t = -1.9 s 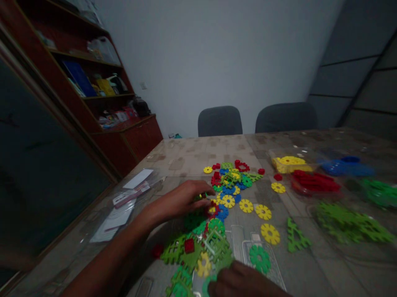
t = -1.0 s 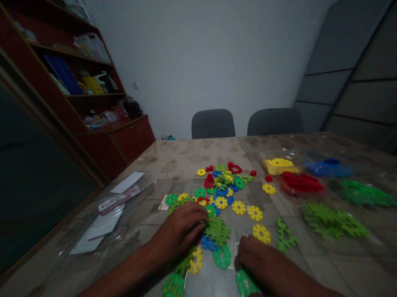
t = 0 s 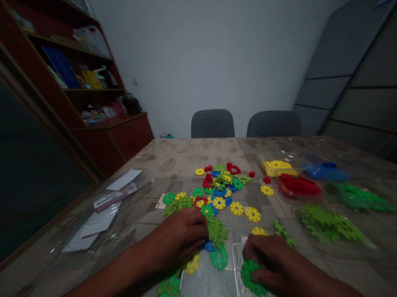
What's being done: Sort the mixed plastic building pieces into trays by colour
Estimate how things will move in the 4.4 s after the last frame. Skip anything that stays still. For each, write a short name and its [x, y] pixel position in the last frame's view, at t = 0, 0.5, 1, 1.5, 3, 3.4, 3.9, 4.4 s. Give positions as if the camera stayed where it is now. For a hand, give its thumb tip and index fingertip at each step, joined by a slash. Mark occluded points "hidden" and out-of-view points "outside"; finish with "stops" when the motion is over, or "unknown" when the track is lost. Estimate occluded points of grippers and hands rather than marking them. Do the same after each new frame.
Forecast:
large green gear disc: [252, 275] [233, 274] [238, 269] [241, 261] hidden hidden hidden hidden
olive green square lattice piece: [217, 232] [217, 232] [217, 232] [217, 232] [217, 232] [217, 232] [210, 228] [217, 234]
left hand: [203, 236]/[205, 244] [178, 236]/[189, 228] [179, 227]/[186, 226] [176, 236]/[187, 228] [205, 233]/[206, 241] [196, 224]/[201, 226] [187, 221]/[194, 218] [174, 253]/[185, 252]
right hand: [262, 280]/[254, 269] [229, 291]/[224, 268] [248, 289]/[230, 259] [237, 271]/[233, 262] [372, 172]/[364, 174] [306, 188]/[294, 187] [214, 252]/[207, 228] [222, 241]/[217, 238]

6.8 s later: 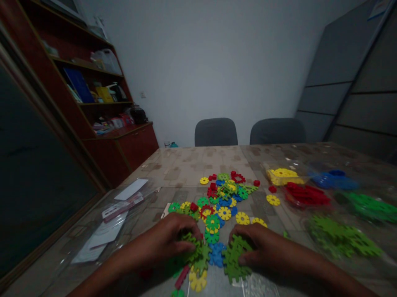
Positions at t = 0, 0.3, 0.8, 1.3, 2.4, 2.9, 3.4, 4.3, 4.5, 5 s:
olive green square lattice piece: [236, 257] [236, 253] [237, 243] [235, 247] [280, 217] [355, 234] [341, 233] hidden hidden hidden
olive green toothed plate: [195, 252] [197, 256] [199, 260] [197, 262] [195, 251] [204, 247] [214, 244] [357, 234] [335, 233] [335, 233]
left hand: [193, 246]/[201, 241] [191, 264]/[209, 245] [182, 275]/[209, 234] [183, 290]/[214, 239] [179, 270]/[198, 230] unknown
right hand: [245, 266]/[232, 254] [247, 258]/[233, 252] [244, 246]/[226, 231] [242, 272]/[227, 233] [291, 237]/[269, 206] [391, 235]/[351, 210] [377, 246]/[353, 227] [392, 215]/[374, 209] [368, 229]/[351, 216] [368, 241]/[350, 233]

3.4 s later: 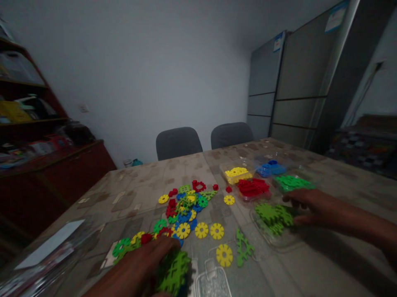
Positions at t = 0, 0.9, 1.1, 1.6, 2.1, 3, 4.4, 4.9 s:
olive green toothed plate: [174, 271] [285, 211] [273, 216] [273, 216] hidden hidden hidden hidden
left hand: [161, 291]/[176, 242] [288, 215]/[276, 192] [251, 212]/[256, 200] [170, 234]/[174, 230] [173, 238]/[179, 234] [156, 229]/[165, 223] [140, 269]/[154, 240] [125, 271]/[135, 259]
right hand: [295, 217]/[282, 206] [297, 190]/[290, 188] [288, 206]/[279, 199] [291, 215]/[282, 212] [271, 218]/[264, 219] [283, 209]/[273, 203] [202, 263]/[182, 248] [179, 247]/[180, 253]

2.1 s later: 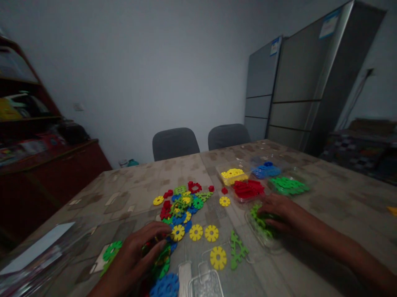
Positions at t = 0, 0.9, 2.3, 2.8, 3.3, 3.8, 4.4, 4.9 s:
left hand: [167, 240]/[173, 236] [149, 231]/[158, 225] [132, 273]/[148, 243] [116, 275]/[127, 262] outside/[141, 270] [132, 274]/[139, 273] outside/[134, 280] outside/[127, 296]
right hand: [265, 220]/[259, 220] [278, 210]/[268, 204] [196, 266]/[175, 250] [173, 249]/[174, 255] [192, 235]/[186, 233] [165, 273]/[155, 272] [171, 269]/[162, 256] [165, 271]/[162, 252]

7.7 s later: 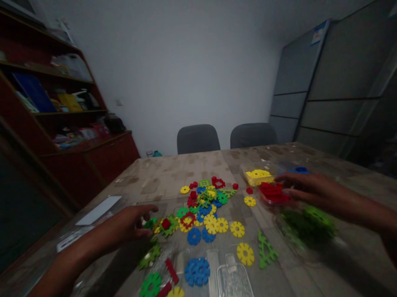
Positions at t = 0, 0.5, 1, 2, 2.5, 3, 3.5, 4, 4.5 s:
red cube connector: [166, 224] [166, 224] [166, 224] [166, 224] [196, 234] [192, 237] stops
olive green triangle piece: [265, 251] [250, 254] [231, 262] stops
large yellow gear disc: [245, 254] [240, 251] [218, 248] stops
left hand: [148, 231]/[157, 212] [148, 245]/[162, 223] [158, 226]/[166, 215] unknown
right hand: [283, 191]/[272, 185] [264, 259]/[237, 243] [220, 208]/[217, 193] [224, 198]/[229, 190] [225, 196]/[225, 189] [227, 195]/[225, 187] [233, 196]/[237, 188] [225, 198]/[226, 191] [224, 194]/[225, 186]

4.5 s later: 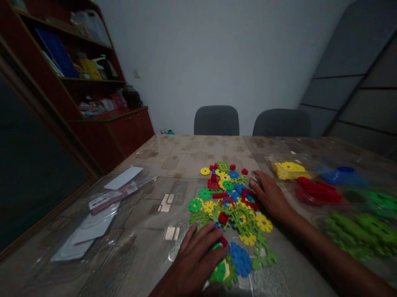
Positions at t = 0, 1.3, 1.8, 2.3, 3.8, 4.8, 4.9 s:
pile of mixed plastic pieces: [230, 204] [234, 217] stops
left hand: [221, 293]/[227, 253] [224, 187]/[227, 174] [216, 189]/[222, 178] [216, 190]/[223, 182] [202, 184]/[206, 178] [200, 192]/[204, 188] [201, 193]/[205, 189]
right hand: [251, 182]/[250, 174] [246, 184]/[243, 179] [305, 184]/[304, 183] [313, 173]/[311, 173] [299, 189]/[283, 184] [317, 182]/[303, 176] [327, 180]/[314, 175]

